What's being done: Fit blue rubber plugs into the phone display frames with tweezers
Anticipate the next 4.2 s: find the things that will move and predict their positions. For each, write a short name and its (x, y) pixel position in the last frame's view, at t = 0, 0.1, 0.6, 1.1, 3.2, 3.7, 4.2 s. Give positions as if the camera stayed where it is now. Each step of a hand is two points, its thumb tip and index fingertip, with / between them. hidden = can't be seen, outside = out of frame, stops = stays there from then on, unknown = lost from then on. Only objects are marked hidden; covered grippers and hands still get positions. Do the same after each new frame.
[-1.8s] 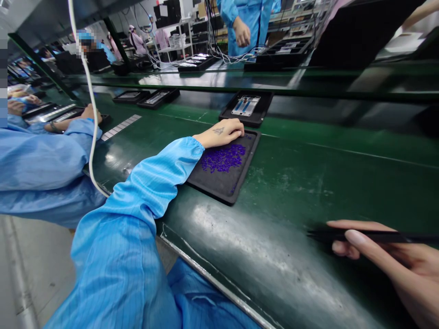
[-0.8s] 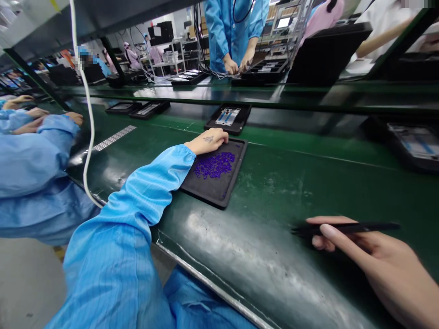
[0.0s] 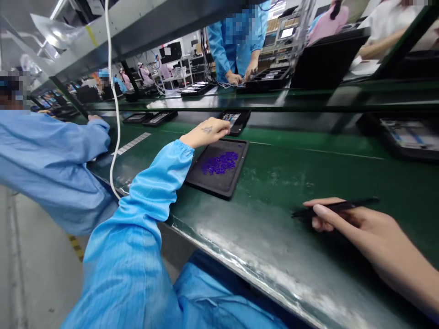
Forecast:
black tweezers: (336, 207) (335, 210) hidden hidden hidden hidden (403, 201)
black foam tray: (405, 135) (405, 135) (405, 135) (392, 140) (314, 256) stops
silver phone display frame: (410, 133) (410, 133) (410, 133) (389, 132) (301, 224) stops
left hand: (225, 131)/(226, 135) (233, 140)/(232, 144) (385, 168)/(392, 158) (377, 161)/(380, 151) (206, 171)/(209, 173) (210, 172)/(209, 174) (214, 173)/(215, 175)
right hand: (317, 205)/(319, 225) (315, 206)/(308, 219) (289, 255)/(288, 252) (288, 269)/(290, 261) unknown

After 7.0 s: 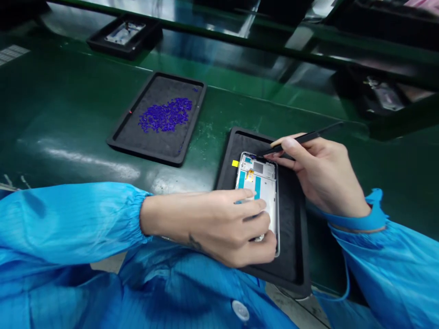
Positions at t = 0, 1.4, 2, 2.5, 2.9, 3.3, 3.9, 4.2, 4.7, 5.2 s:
black tweezers: (300, 140) (302, 150) (300, 149) (298, 152) (297, 153) (311, 148) (387, 129) outside (339, 282) (299, 272)
black foam tray: (264, 208) (264, 208) (264, 208) (264, 208) (264, 208) (264, 208) (275, 221) (276, 188) (274, 80) (282, 44)
silver phone display frame: (257, 201) (275, 213) (275, 212) (275, 213) (277, 214) (271, 213) (290, 230) (291, 192) (270, 76) (265, 63)
left hand: (258, 244)/(262, 238) (264, 252)/(273, 249) (271, 253)/(278, 242) (271, 252)/(279, 242) (267, 250)/(276, 242) (273, 271)/(261, 241) (254, 286)/(233, 256) (245, 226)/(230, 209) (242, 107)/(244, 97) (284, 84)/(290, 72)
right hand: (280, 140)/(276, 145) (276, 151)/(266, 158) (274, 149)/(268, 151) (273, 152)/(264, 156) (272, 154)/(265, 156) (286, 148)/(276, 148) (352, 122)/(334, 125) (392, 168)/(375, 158) (326, 268)/(309, 250) (298, 270)/(271, 246)

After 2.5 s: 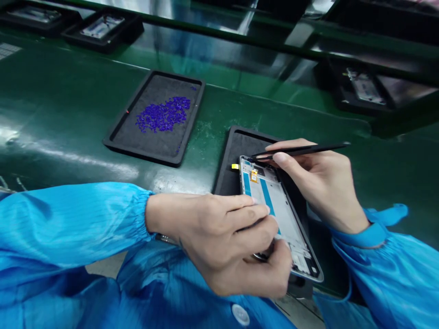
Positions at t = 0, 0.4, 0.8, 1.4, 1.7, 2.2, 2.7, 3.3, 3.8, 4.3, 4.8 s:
black tweezers: (299, 151) (298, 152) (312, 147) (392, 126) outside (342, 287) (301, 275) (311, 267) (349, 259) (346, 258) (339, 263)
black foam tray: (265, 205) (265, 205) (265, 205) (278, 224) (278, 189) (273, 76) (282, 39) (259, 41) stops
silver phone display frame: (276, 216) (277, 217) (272, 216) (294, 236) (295, 194) (271, 73) (265, 59) (257, 41) stops
black foam tray: (359, 88) (359, 88) (359, 88) (359, 88) (359, 88) (359, 88) (359, 88) (359, 88) (312, 72) (304, 73) (323, 75)
silver phone display frame: (365, 87) (365, 87) (365, 87) (365, 87) (365, 87) (365, 87) (365, 87) (365, 87) (310, 72) (298, 72) (317, 74)
left hand: (271, 255)/(280, 244) (268, 253)/(277, 244) (274, 275)/(261, 243) (255, 289)/(233, 258) (245, 227)/(230, 209) (241, 105)/(244, 95) (284, 81)/(290, 68) (321, 98)/(326, 87) (304, 82)/(308, 72) (309, 62)/(299, 56) (324, 49)/(311, 51)
right hand: (273, 151)/(264, 155) (272, 153)/(265, 156) (287, 147)/(277, 147) (356, 119)/(336, 122) (398, 168)/(380, 157) (329, 273)/(312, 254) (299, 274)/(272, 248) (303, 261)/(282, 238) (317, 236)/(323, 231) (315, 232)/(319, 229) (314, 242)/(306, 231)

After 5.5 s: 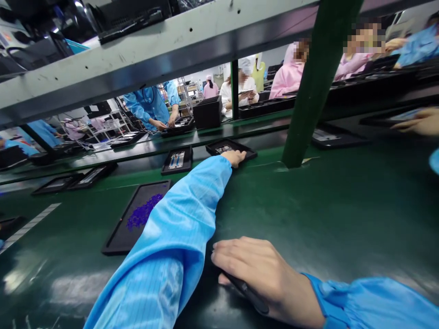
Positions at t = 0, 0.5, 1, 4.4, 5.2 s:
black tweezers: (241, 287) (240, 263) (241, 193) hidden (222, 223)
black foam tray: (231, 151) (218, 153) (210, 287) (209, 270) (209, 270)
silver phone display frame: (225, 149) (216, 186) (194, 281) (202, 259) (202, 259)
left hand: (247, 163)/(245, 157) (223, 162)/(223, 154) outside/(227, 302) (138, 217)/(139, 221) (195, 236)/(199, 237)
right hand: (224, 274)/(212, 267) (227, 257)/(215, 249) (228, 194)/(227, 192) unknown

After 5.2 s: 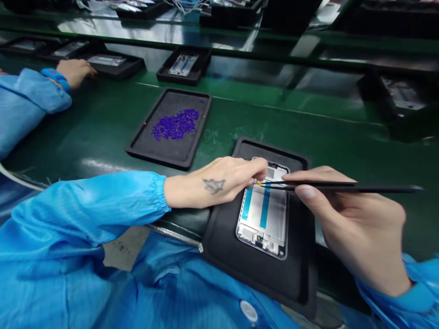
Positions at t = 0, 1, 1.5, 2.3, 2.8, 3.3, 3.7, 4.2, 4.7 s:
black tweezers: (340, 186) (324, 175) (321, 173) (335, 152) (315, 148) (308, 156) stops
silver phone display frame: (265, 208) (265, 208) (265, 208) (265, 208) (272, 208) (284, 218) stops
left hand: (254, 180)/(259, 183) (248, 181)/(264, 184) (252, 181)/(269, 181) (256, 261)/(263, 241) (262, 246)/(271, 231) (270, 256)/(281, 239) (271, 261)/(280, 241) (272, 254)/(281, 241) (278, 258)/(283, 240)
right hand: (295, 182)/(284, 182) (289, 174)/(275, 174) (291, 172)/(278, 170) (317, 144)/(305, 153) (298, 145)/(291, 152) (284, 156)/(279, 160) (284, 157)/(277, 164) stops

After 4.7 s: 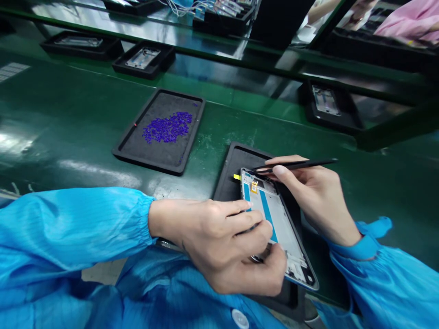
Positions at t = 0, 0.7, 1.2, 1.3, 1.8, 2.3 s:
black tweezers: (293, 165) (293, 168) (305, 163) (315, 160) outside (331, 289)
black foam tray: (261, 223) (261, 223) (261, 223) (266, 233) (261, 197) (262, 96)
silver phone display frame: (274, 226) (274, 226) (257, 220) (258, 222) (253, 188) (258, 93)
left hand: (271, 267)/(275, 248) (266, 264)/(274, 248) (255, 275)/(246, 248) (254, 299)/(241, 260) (229, 235)/(223, 223) (246, 117)/(249, 111)
right hand: (274, 165)/(265, 169) (274, 166)/(266, 167) (285, 160)/(276, 159) (296, 156)/(285, 155) (418, 160)/(383, 152) (322, 277)/(293, 258)

